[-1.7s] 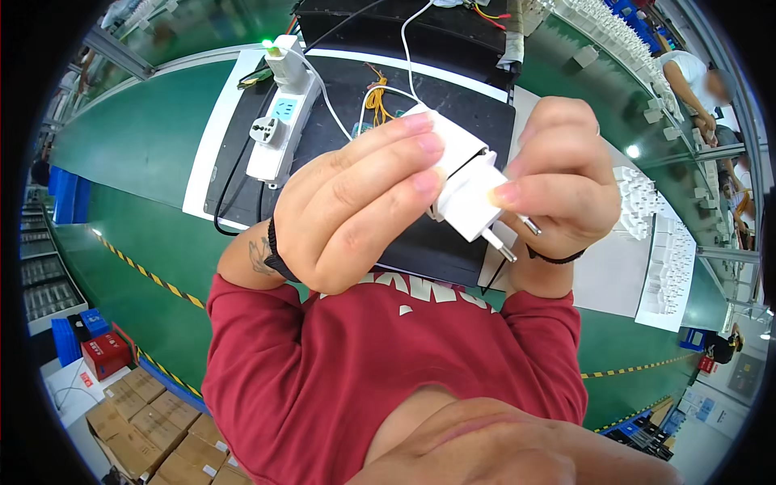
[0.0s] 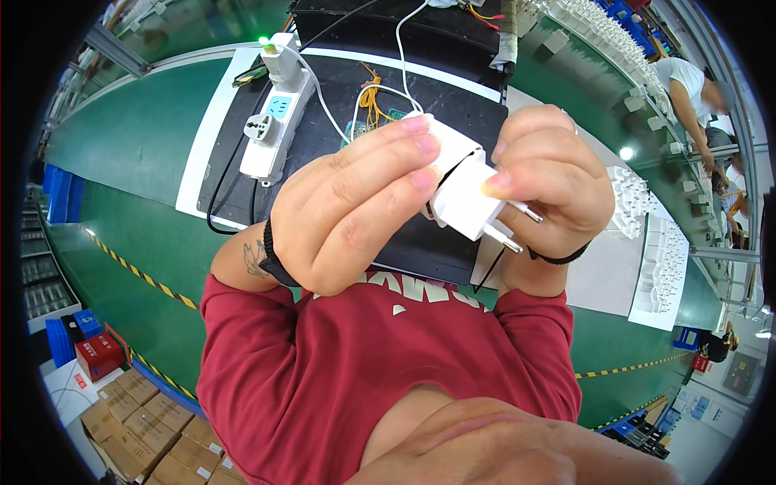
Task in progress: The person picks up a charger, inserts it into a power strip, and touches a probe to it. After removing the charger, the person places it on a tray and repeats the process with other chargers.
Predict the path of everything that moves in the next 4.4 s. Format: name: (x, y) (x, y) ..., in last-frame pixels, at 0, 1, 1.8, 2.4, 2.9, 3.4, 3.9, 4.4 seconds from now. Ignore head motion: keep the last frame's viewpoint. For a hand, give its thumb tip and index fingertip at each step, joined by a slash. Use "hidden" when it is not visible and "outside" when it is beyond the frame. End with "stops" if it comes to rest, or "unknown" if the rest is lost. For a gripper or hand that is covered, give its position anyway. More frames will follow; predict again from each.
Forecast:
white charger: (455, 179) (450, 173) (445, 126) (486, 117) (544, 154) (564, 157) (603, 213) (182, 67)
left hand: (408, 189)/(416, 160) (409, 192)/(421, 161) (413, 156)/(413, 104) (408, 141)/(387, 66) (431, 221)/(425, 91) (415, 221)/(408, 84) (392, 189)/(367, 127) (153, 92)/(148, 64)

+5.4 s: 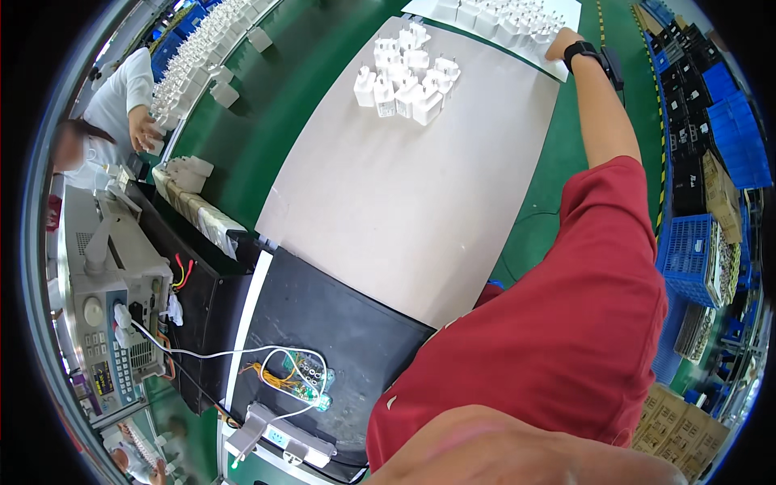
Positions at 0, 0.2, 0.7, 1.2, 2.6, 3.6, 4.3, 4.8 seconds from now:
white charger: hidden hidden (200, 449) (183, 395) (180, 438) stops
white charger: (244, 439) (244, 439) (244, 439) (244, 439) (244, 437) (178, 388) (176, 422) (176, 422)
white charger: hidden hidden hidden hidden hidden (202, 156) (223, 434) (224, 445)
left hand: outside outside (204, 450)/(199, 452) (185, 389)/(175, 398) (267, 430)/(230, 421) (178, 391)/(175, 381) (231, 454)/(222, 418) (234, 448)/(203, 436)
right hand: (551, 56)/(560, 45) (542, 46)/(565, 31) (467, 72)/(435, 26) (280, 371)/(243, 336) (323, 467)/(283, 466) (200, 172)/(204, 152) (236, 422)/(227, 444) (196, 414)/(153, 430)

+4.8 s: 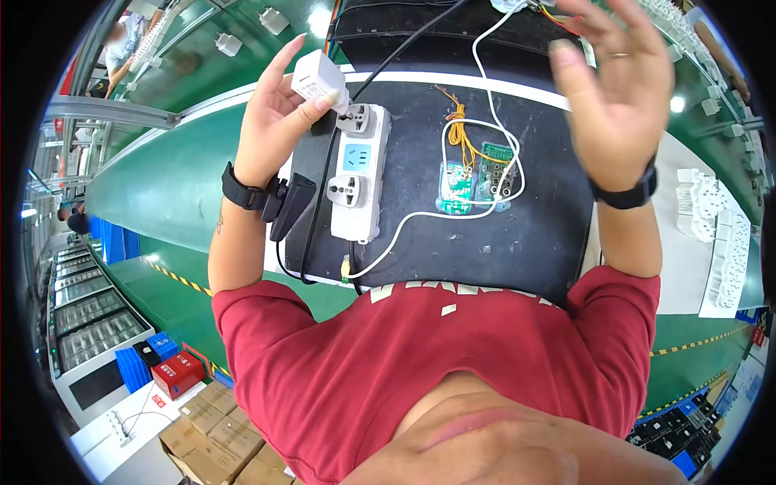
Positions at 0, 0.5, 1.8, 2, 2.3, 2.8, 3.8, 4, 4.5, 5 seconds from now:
white charger: (320, 82) (347, 110) (367, 80) (370, 81) (373, 83) (370, 86) (357, 105) (356, 107) hidden hidden
green LED test probe on white cable: (346, 268) (346, 268) (346, 268) (346, 268) (346, 268) (395, 152) (339, 89) (337, 97) (327, 102) (330, 103)
left hand: (329, 97)/(314, 47) (350, 140)/(351, 87) (360, 113)/(361, 66) (370, 115)/(368, 65) (371, 116)/(363, 63) (377, 114)/(372, 64) (366, 127)/(353, 71) (365, 124)/(356, 74) (360, 124)/(353, 76) (351, 122)/(337, 66)
right hand: (533, 46)/outside (618, 30)/(632, 28) (369, 167)/(347, 165) (364, 177)/(349, 167) (348, 230)/(319, 213) (385, 184)/(374, 167) (334, 95)/(338, 83) (348, 106)/(337, 89) (347, 116)/(334, 91) (339, 116)/(340, 91)

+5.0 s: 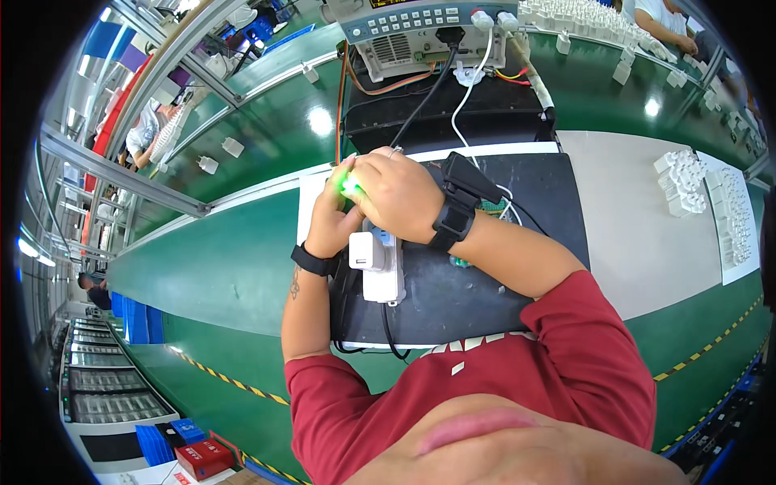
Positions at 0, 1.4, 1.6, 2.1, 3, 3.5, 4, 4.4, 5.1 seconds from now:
white charger: hidden (364, 184) (364, 180) (306, 162) (244, 145) stops
white charger: hidden hidden hidden (599, 60) (557, 63) (280, 146) (353, 172) (364, 180) (366, 179)
green LED test probe on white cable: (350, 186) (350, 254) (367, 258) (353, 255) (353, 255) (353, 255) (353, 255) (358, 249) (364, 245)
left hand: (367, 203)/(350, 157) (376, 204)/(369, 158) (377, 199)/(364, 150) (297, 118)/(302, 112) (296, 140)/(297, 126) (288, 157)/(272, 120) (366, 192)/(353, 145) (376, 199)/(363, 158) (372, 195)/(361, 156)
right hand: (359, 196)/(357, 176) (356, 259)/(358, 251) (362, 265)/(363, 255) (556, 93)/(562, 74) (554, 80)/(555, 48) (338, 131)/(309, 103) (380, 198)/(362, 186) (366, 264)/(360, 248) (366, 254)/(354, 247)

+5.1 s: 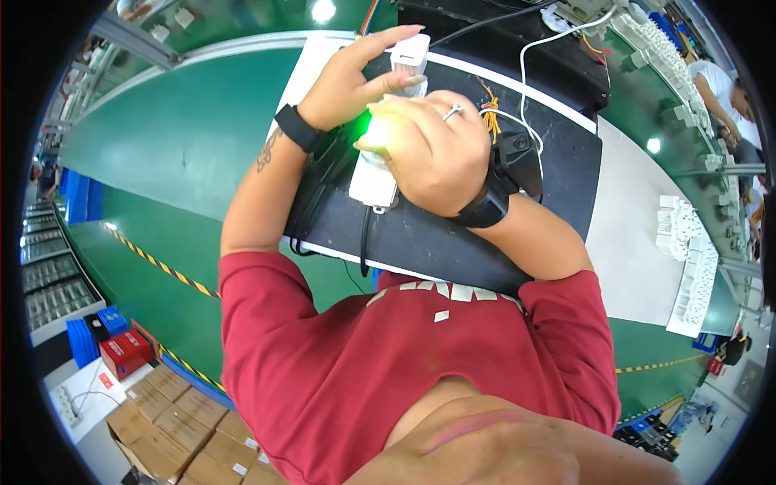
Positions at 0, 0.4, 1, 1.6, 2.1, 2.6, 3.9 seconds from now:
white charger: (378, 133) (378, 133) (393, 138) (385, 138) (382, 141) (379, 142) outside
green LED test probe on white cable: (376, 131) (378, 140) (436, 136) (422, 32) (426, 37) (416, 55) (421, 51)
left hand: (405, 79)/(414, 31) (339, 131)/(380, 64) (394, 171)/(420, 94) (387, 71)/(385, 22) (388, 185)/(393, 110) (384, 175)/(392, 127) outside
right hand: (382, 142)/(376, 127) (383, 142)/(382, 126) (414, 131)/(410, 119) (413, 40)/(410, 36) (413, 53)/(415, 41) (409, 63)/(408, 51) (628, 53)/(635, 49)

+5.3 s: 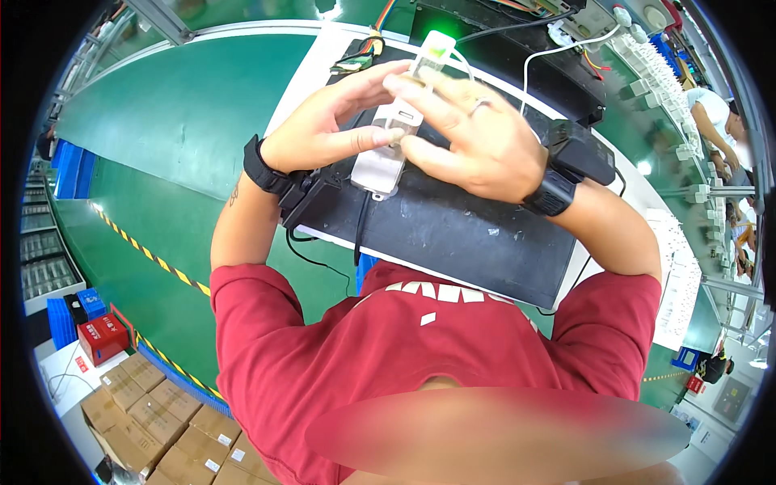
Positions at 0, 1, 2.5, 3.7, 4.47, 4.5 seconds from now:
white charger: (401, 121) (394, 122) (393, 125) (382, 151) stops
green LED test probe on white cable: (441, 44) (427, 47) (400, 126) (400, 139) stops
left hand: (390, 142)/(408, 69) (394, 159)/(406, 104) (387, 147)/(401, 99) outside outside outside
right hand: (438, 139)/(405, 124) (430, 59)/(428, 43) (402, 133)/(404, 119) (597, 63)/(603, 65) (672, 105)/(671, 99) (680, 112)/(679, 104)

